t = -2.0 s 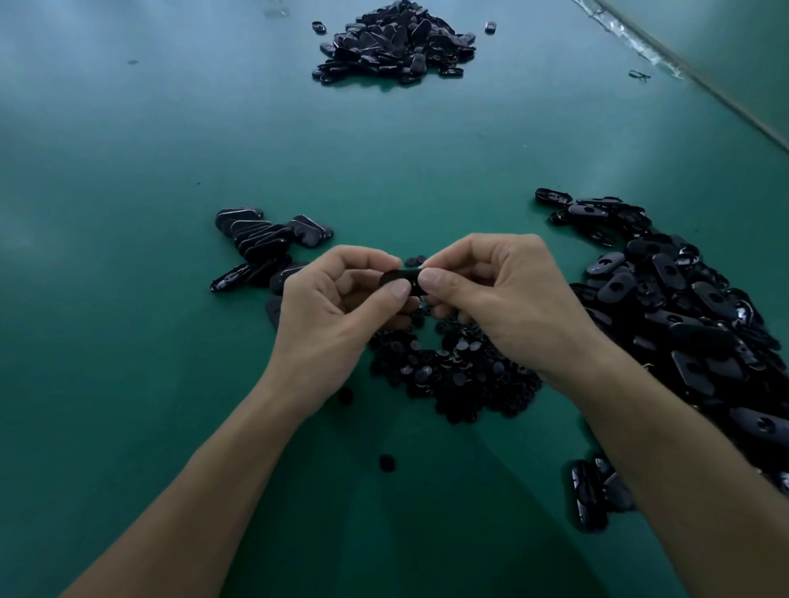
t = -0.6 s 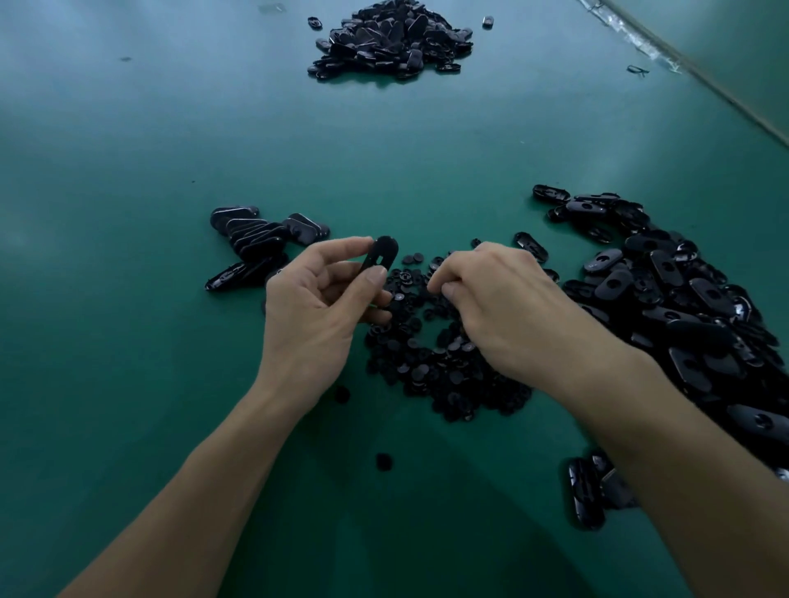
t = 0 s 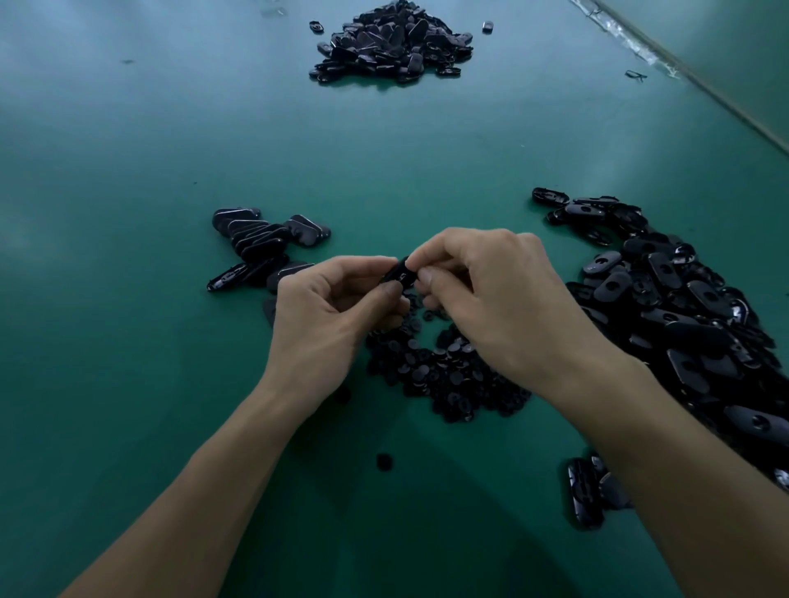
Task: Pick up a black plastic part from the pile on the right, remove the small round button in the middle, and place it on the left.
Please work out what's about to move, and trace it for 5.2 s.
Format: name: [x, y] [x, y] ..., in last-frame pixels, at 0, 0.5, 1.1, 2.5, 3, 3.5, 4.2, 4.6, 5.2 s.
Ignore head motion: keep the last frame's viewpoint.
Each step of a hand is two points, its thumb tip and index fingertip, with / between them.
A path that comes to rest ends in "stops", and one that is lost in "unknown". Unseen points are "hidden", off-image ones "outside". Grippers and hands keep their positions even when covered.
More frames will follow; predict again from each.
black oval plastic part: [398, 275] [392, 278] [396, 276] [400, 290] [399, 289] [404, 292] [338, 260] [308, 271] [288, 271]
black oval plastic part: [529, 246] [529, 246] [529, 246] [529, 246] [529, 246] [529, 246] [529, 246] [525, 255] [517, 225]
left hand: [400, 288]/[398, 266] [402, 285]/[403, 269] [404, 291]/[404, 264] [409, 291]/[409, 274] [407, 296]/[402, 275] [409, 302]/[409, 280] [344, 256]/[339, 242] [319, 264]/[311, 259] [314, 251]/[301, 237]
right hand: [428, 262]/[405, 265] [408, 267]/[395, 267] [415, 272]/[403, 274] [414, 291]/[413, 283] [417, 286]/[413, 282] [420, 294]/[416, 287] [525, 252]/[521, 214] [526, 250]/[522, 245] [511, 222]/[510, 228]

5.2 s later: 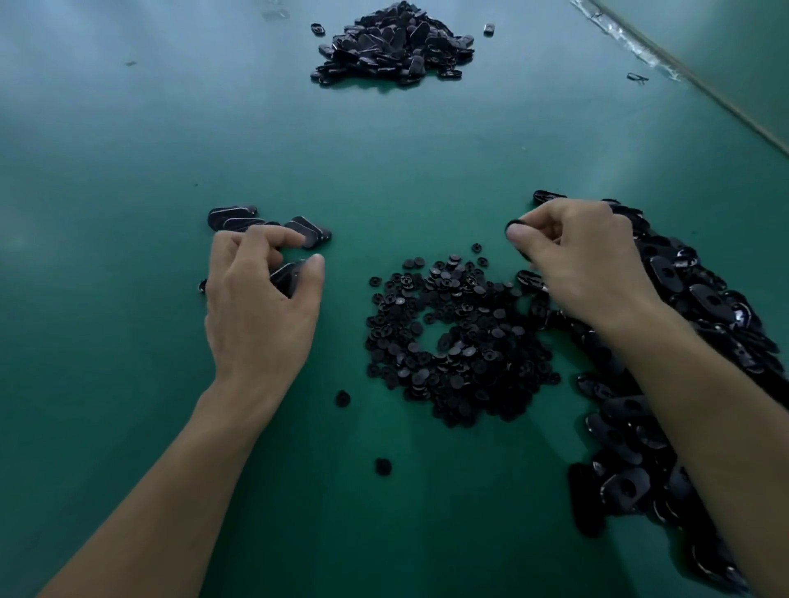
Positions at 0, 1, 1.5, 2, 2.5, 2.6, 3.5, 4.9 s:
black oval plastic part: [518, 229] [408, 284] [394, 279] [395, 280] [397, 286] [396, 286] [408, 303] [410, 306]
left hand: [314, 255]/[301, 240] [391, 278]/[399, 266] [376, 275]/[384, 265] [377, 275]/[385, 265] [378, 281]/[386, 270] [379, 281]/[388, 272] [408, 311]/[413, 291] [414, 314]/[414, 299]
right hand: [512, 226]/[511, 231] [432, 274]/[435, 284] [442, 310]/[440, 315] [452, 276]/[454, 291] [437, 286]/[419, 280] [429, 287]/[417, 286] [425, 305]/[412, 297] [425, 310]/[414, 302]

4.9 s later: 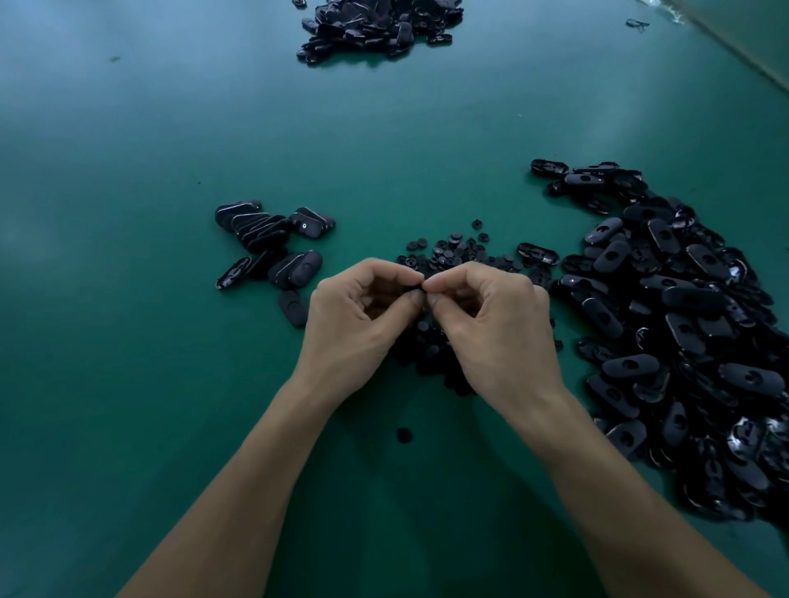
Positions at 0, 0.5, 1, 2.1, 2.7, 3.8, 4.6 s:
black oval plastic part: [418, 290] [410, 281] [404, 275] [378, 263] [328, 267] [305, 267] [305, 267]
black oval plastic part: hidden hidden hidden hidden hidden [431, 284] [400, 267]
left hand: [422, 295]/[421, 281] [413, 286]/[407, 270] [408, 284]/[406, 265] [374, 261]/[371, 251] [328, 254]/[319, 260] [430, 295]/[417, 284] [388, 269]/[392, 254]
right hand: [432, 291]/[421, 283] [419, 288]/[410, 262] [420, 285]/[409, 270] [492, 273]/[486, 245] [534, 272]/[532, 244] [430, 289]/[429, 268] [424, 314]/[426, 301]

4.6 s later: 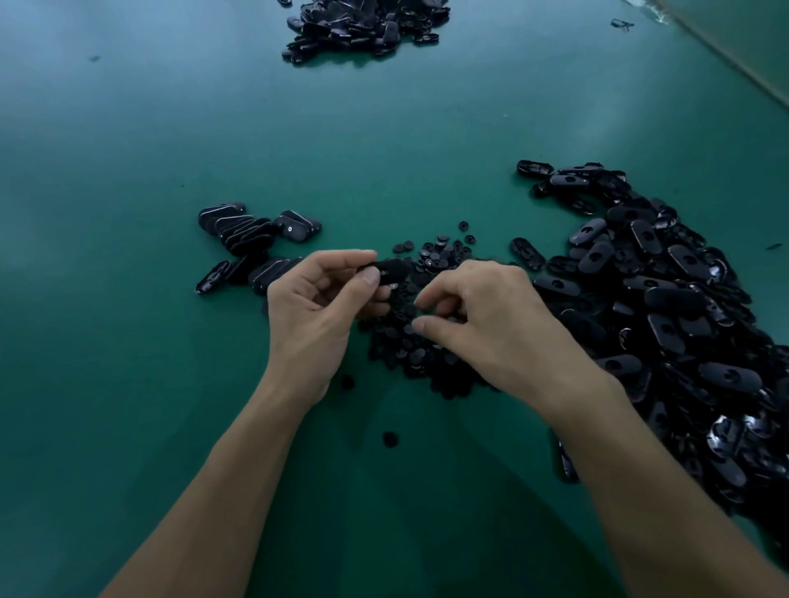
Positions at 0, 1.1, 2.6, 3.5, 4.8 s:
black oval plastic part: [386, 271] [393, 278] [391, 289] [397, 293] [313, 270]
left hand: [374, 273]/[377, 258] [382, 281]/[383, 268] [400, 296]/[391, 278] [406, 298]/[399, 277] [318, 258]/[306, 259]
right hand: [410, 318]/[413, 304] [429, 280]/[415, 272] [410, 287]/[392, 270] [414, 296]/[405, 282] [528, 249]/[520, 225]

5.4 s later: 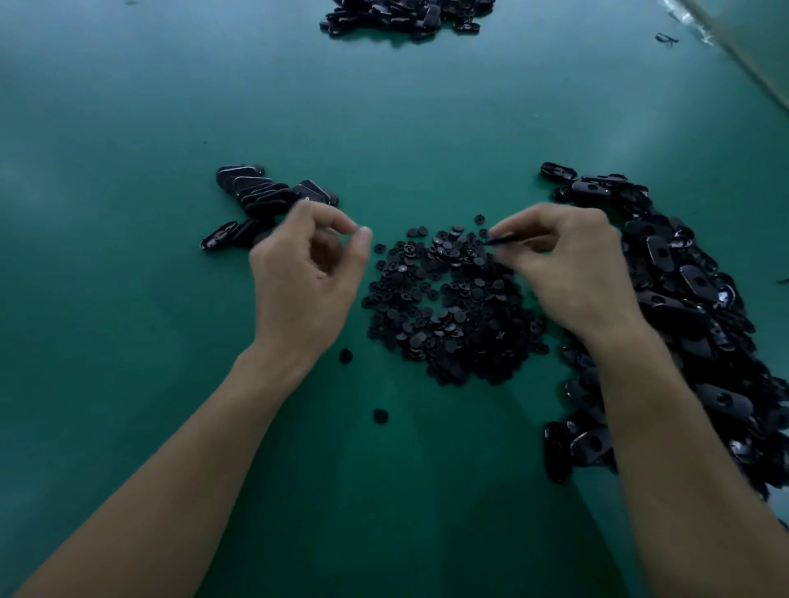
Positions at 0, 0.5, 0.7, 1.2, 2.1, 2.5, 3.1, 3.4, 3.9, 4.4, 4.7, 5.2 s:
black oval plastic part: [505, 239] [421, 274] [409, 262] [399, 254] [395, 249] [408, 257] [408, 269] [406, 267] [407, 273] [393, 265] [400, 263] [400, 266]
left hand: [360, 225]/[351, 229] [411, 263]/[410, 244] [401, 256]/[403, 237] [383, 248]/[390, 237] [380, 244]/[384, 235] [394, 257]/[394, 246] [405, 275]/[405, 260] [409, 279]/[409, 259] [414, 283]/[415, 260] [407, 269]/[404, 255] stops
right hand: [492, 249]/[487, 232] [436, 269]/[415, 232] [425, 267]/[419, 252] [416, 298]/[421, 276] [443, 271]/[436, 283] [448, 255]/[434, 244] [428, 270]/[415, 261] [426, 271]/[410, 266] [428, 270]/[415, 267] [419, 264]/[404, 249] [419, 266]/[411, 249] [419, 268]/[414, 261]

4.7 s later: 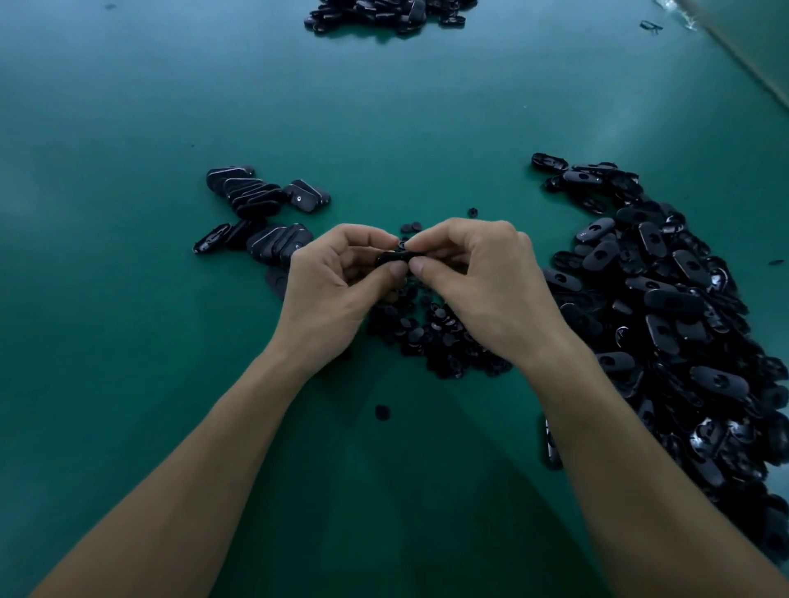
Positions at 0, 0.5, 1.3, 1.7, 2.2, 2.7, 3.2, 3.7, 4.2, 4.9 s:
black oval plastic part: [396, 258] [395, 260] [342, 237] [319, 241] [305, 245] [305, 245] [305, 245] [305, 245] hidden hidden
black oval plastic part: hidden hidden hidden hidden hidden [548, 274] [498, 256] [407, 260] [392, 255] [376, 253]
left hand: [404, 266]/[396, 246] [399, 269]/[398, 251] [336, 222]/[334, 211] [319, 230]/[313, 222] [320, 225]/[317, 221] [362, 238]/[361, 240] [417, 255]/[408, 237] [401, 252]/[402, 232] [384, 235]/[386, 223] [380, 238]/[377, 228]
right hand: [414, 261]/[405, 245] [414, 263]/[409, 256] [523, 218]/[515, 202] [544, 241]/[542, 232] [525, 272]/[527, 255] [526, 259]/[541, 243] [490, 229]/[493, 209] [410, 236]/[413, 235] [377, 280]/[382, 235] [379, 266]/[383, 231]

